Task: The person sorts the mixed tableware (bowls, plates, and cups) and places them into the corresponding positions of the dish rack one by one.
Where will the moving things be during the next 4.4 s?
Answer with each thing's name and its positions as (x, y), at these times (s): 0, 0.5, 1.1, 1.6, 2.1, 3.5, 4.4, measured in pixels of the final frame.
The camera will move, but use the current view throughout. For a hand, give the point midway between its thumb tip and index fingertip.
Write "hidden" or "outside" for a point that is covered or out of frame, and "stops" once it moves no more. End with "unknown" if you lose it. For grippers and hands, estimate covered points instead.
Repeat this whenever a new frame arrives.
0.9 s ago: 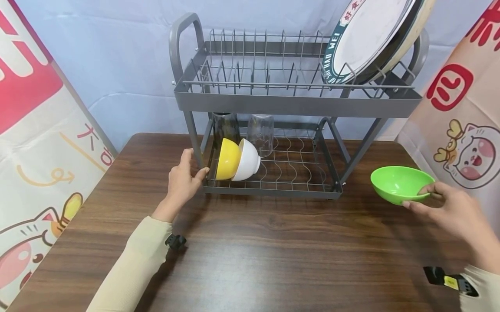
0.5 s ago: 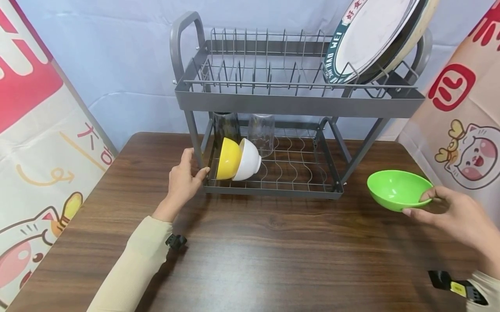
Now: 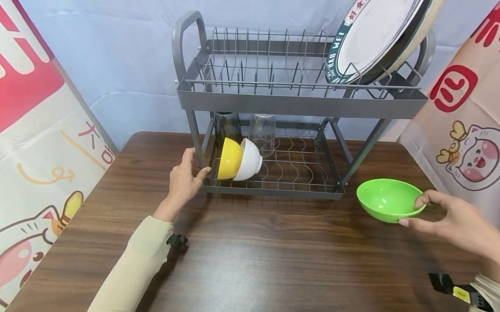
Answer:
green plastic bowl: (390, 200) (376, 203) (353, 196) (331, 185) (311, 171) (271, 159) (261, 162)
right hand: (415, 215) (404, 217) (378, 211) (353, 196) (331, 180) (280, 165) (265, 165)

